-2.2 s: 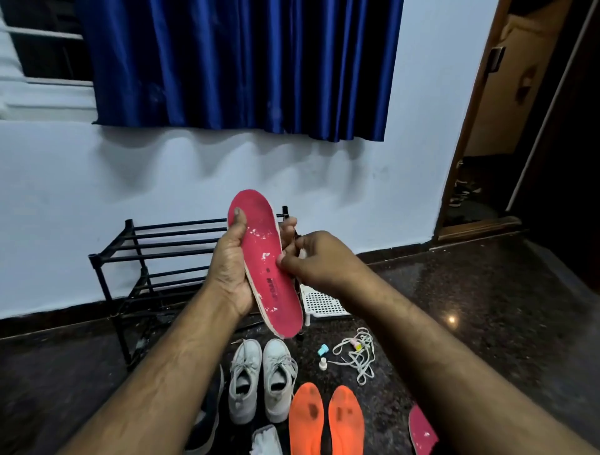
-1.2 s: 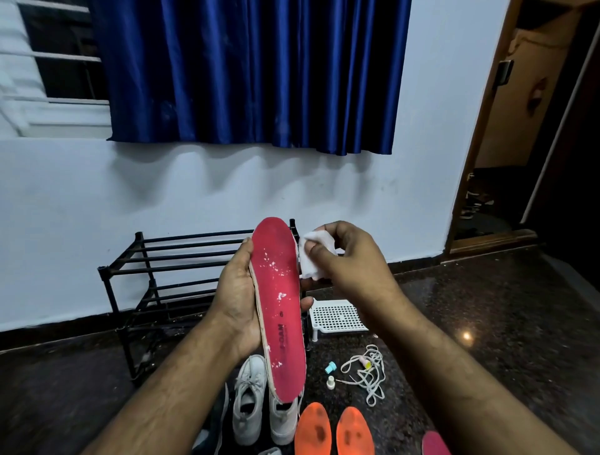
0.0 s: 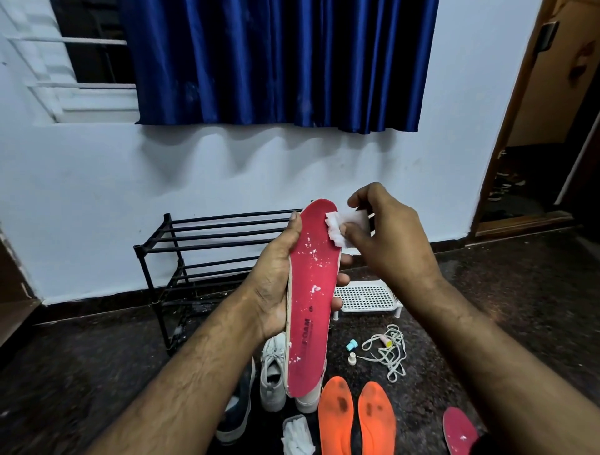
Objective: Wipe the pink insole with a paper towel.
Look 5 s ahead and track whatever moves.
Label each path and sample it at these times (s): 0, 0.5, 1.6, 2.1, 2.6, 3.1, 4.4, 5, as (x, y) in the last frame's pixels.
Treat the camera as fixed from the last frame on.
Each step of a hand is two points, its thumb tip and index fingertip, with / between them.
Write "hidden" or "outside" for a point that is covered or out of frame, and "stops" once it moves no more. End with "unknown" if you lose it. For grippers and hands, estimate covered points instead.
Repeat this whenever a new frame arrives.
pink insole: (312, 294) (319, 296) (321, 299) (324, 308) (325, 306) (335, 312) (327, 311) (327, 310)
folded white paper towel: (345, 227) (341, 229) (330, 251) (339, 227) (348, 225) (327, 245) (335, 247) (350, 244)
left hand: (303, 211)/(343, 242) (306, 211)/(352, 244) (305, 212)/(360, 247) (309, 216)/(363, 246) (308, 217)/(367, 252) (298, 217)/(354, 243) (306, 223)/(356, 251) (302, 225)/(356, 254)
right hand: (346, 226)/(351, 203) (352, 224)/(351, 222) (323, 253)/(316, 246) (332, 225)/(327, 216) (341, 219)/(343, 219) (316, 241)/(317, 239) (326, 248)/(327, 241) (340, 240)/(343, 239)

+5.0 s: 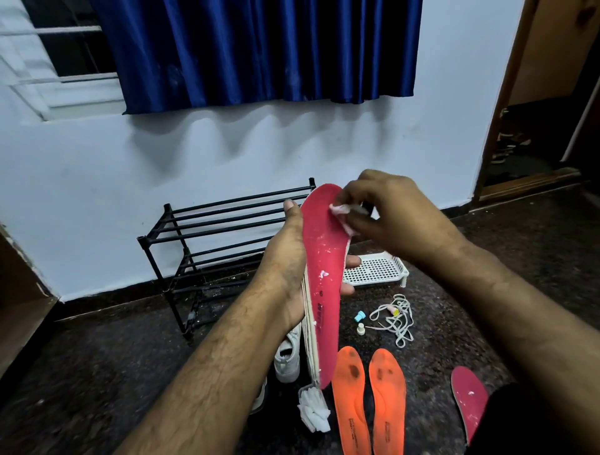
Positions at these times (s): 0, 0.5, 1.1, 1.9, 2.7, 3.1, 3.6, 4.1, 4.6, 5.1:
pink insole: (325, 280) (330, 288) (332, 284) (343, 282) (321, 268) (330, 267) (327, 265) (325, 272) (328, 276) (331, 276)
folded white paper towel: (344, 214) (334, 207) (330, 217) (345, 198) (328, 210) (341, 211) (328, 238) (338, 243) (350, 212) (347, 204)
left hand: (294, 198)/(351, 223) (311, 197)/(361, 230) (304, 192)/(357, 227) (309, 193)/(370, 223) (301, 187)/(348, 211) (312, 191)/(340, 212) (307, 193)/(345, 213) (310, 195)/(345, 221) (308, 194)/(360, 224) (311, 194)/(361, 219)
right hand: (334, 210)/(337, 210) (328, 205)/(333, 199) (324, 205)/(330, 205) (344, 187)/(350, 186) (325, 216)/(322, 200) (336, 213)/(331, 206) (337, 247)/(324, 241) (349, 257)/(335, 252) (346, 209)/(343, 209) (351, 197)/(348, 190)

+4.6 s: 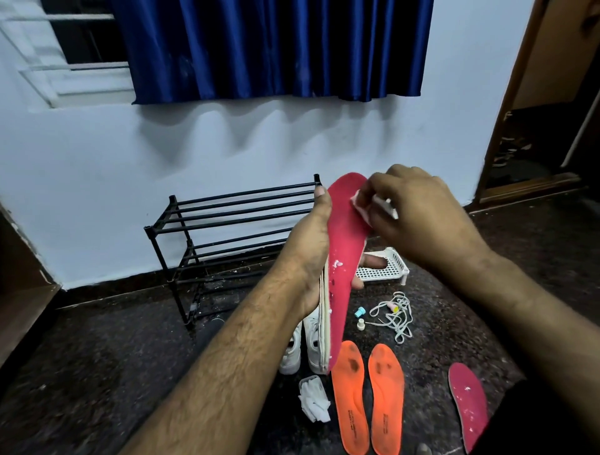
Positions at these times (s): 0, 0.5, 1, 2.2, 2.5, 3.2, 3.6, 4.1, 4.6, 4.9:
pink insole: (341, 266) (344, 266) (345, 272) (346, 275) (345, 275) (348, 277) (346, 279) (346, 279) (347, 282) (341, 280)
folded white paper towel: (366, 205) (363, 197) (349, 223) (350, 233) (350, 218) (372, 204) (385, 198) (377, 208) (364, 212) (386, 197)
left hand: (326, 187)/(374, 217) (329, 186)/(374, 213) (333, 189)/(379, 218) (335, 192)/(381, 221) (332, 193)/(376, 219) (337, 198)/(376, 232) (336, 203)/(376, 232) (351, 205)/(377, 235) (338, 203)/(379, 234) (328, 204)/(375, 233)
right hand: (363, 201)/(357, 202) (367, 191)/(365, 183) (347, 214)/(338, 205) (349, 223)/(341, 212) (356, 214)/(347, 195) (378, 196)/(373, 184) (391, 190)/(385, 184) (380, 200)/(370, 191) (364, 209)/(371, 192) (386, 186)/(402, 172)

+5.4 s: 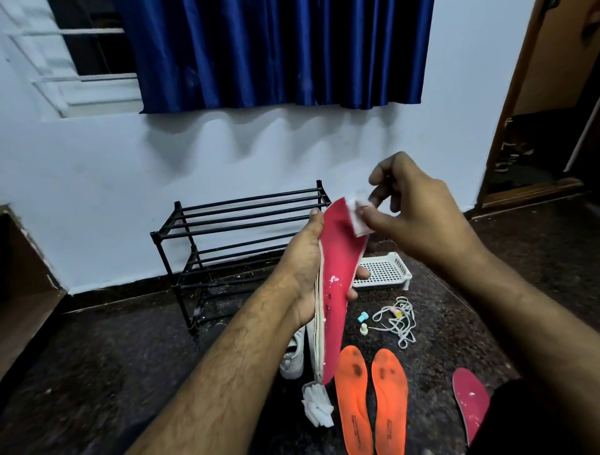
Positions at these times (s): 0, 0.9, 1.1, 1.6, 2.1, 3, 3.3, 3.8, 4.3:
pink insole: (336, 283) (331, 288) (337, 286) (344, 289) (347, 260) (330, 248) (330, 243) (331, 241) (313, 235)
folded white paper towel: (358, 216) (340, 244) (376, 214) (367, 229) (379, 198) (342, 238) (352, 218) (350, 216) (320, 260)
left hand: (321, 207)/(367, 235) (323, 207)/(373, 235) (327, 208)/(372, 243) (341, 208)/(379, 235) (332, 211)/(376, 249) (311, 199)/(360, 228) (311, 202)/(357, 221) (304, 200)/(354, 215) (301, 199)/(347, 227)
right hand: (359, 210)/(373, 185) (340, 237)/(338, 229) (374, 203)/(374, 201) (367, 224)/(370, 220) (382, 185)/(383, 183) (333, 240)/(334, 241) (343, 218)/(347, 220) (342, 211)/(345, 213) (323, 258)/(318, 250)

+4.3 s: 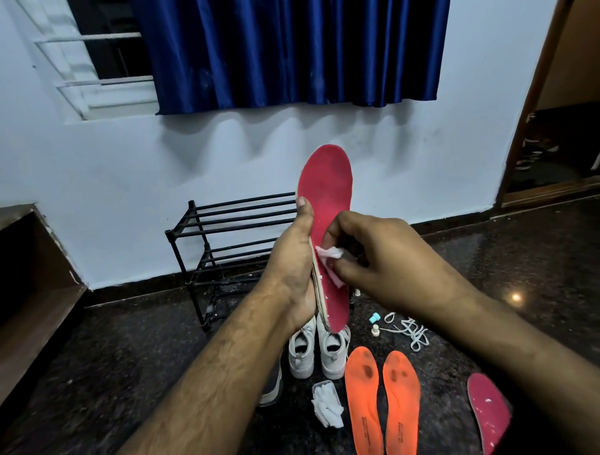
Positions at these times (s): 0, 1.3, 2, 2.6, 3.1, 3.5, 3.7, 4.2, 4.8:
pink insole: (323, 235) (349, 249) (353, 271) (353, 264) (354, 268) (354, 261) (350, 258) (351, 254) (354, 237)
folded white paper towel: (330, 260) (346, 282) (373, 237) (383, 228) (383, 229) (376, 228) (363, 240) (370, 228) (374, 224)
left hand: (311, 198)/(358, 226) (346, 212)/(380, 246) (351, 218)/(385, 243) (346, 214)/(375, 239) (349, 215)/(382, 242) (344, 209)/(380, 233) (340, 205)/(376, 238) (339, 202)/(374, 231) (346, 203)/(379, 217)
right hand: (333, 258)/(328, 250) (351, 289)/(348, 278) (376, 243)/(364, 231) (377, 232)/(371, 225) (382, 234)/(373, 226) (372, 232)/(369, 225) (362, 244)/(352, 237) (367, 224)/(358, 212) (373, 206)/(374, 205)

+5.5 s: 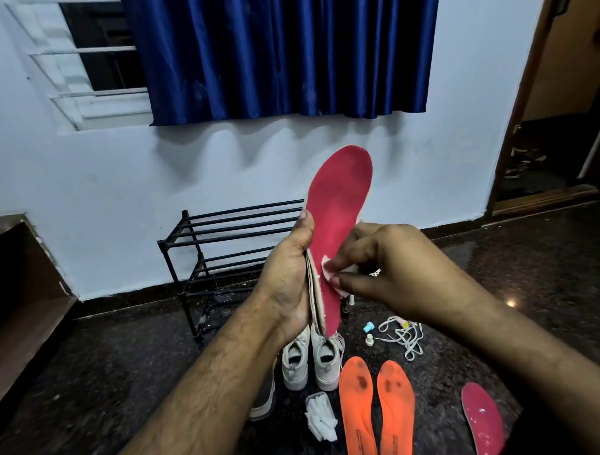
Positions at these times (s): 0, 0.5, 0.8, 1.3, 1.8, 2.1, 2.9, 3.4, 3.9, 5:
pink insole: (330, 236) (341, 232) (354, 244) (344, 229) (326, 218) (317, 227) (309, 229) (272, 222) (254, 208) (230, 206)
folded white paper towel: (331, 273) (336, 267) (360, 213) (351, 200) (320, 230) (326, 216) (325, 204) (285, 219) (267, 243) (261, 271)
left hand: (315, 211)/(363, 226) (319, 213)/(354, 220) (334, 216)/(363, 211) (320, 203)/(358, 204) (306, 203)/(341, 208) (299, 209)/(331, 211) (296, 212)/(312, 207) (257, 210)/(273, 207) (242, 198)/(284, 217) (217, 199)/(263, 215)
right hand: (331, 279)/(323, 268) (337, 272)/(329, 266) (361, 223)/(356, 212) (350, 199)/(344, 190) (320, 228)/(312, 217) (321, 220)/(318, 210) (319, 206)/(319, 194) (295, 223)/(291, 209) (269, 249)/(256, 234) (260, 275)/(249, 274)

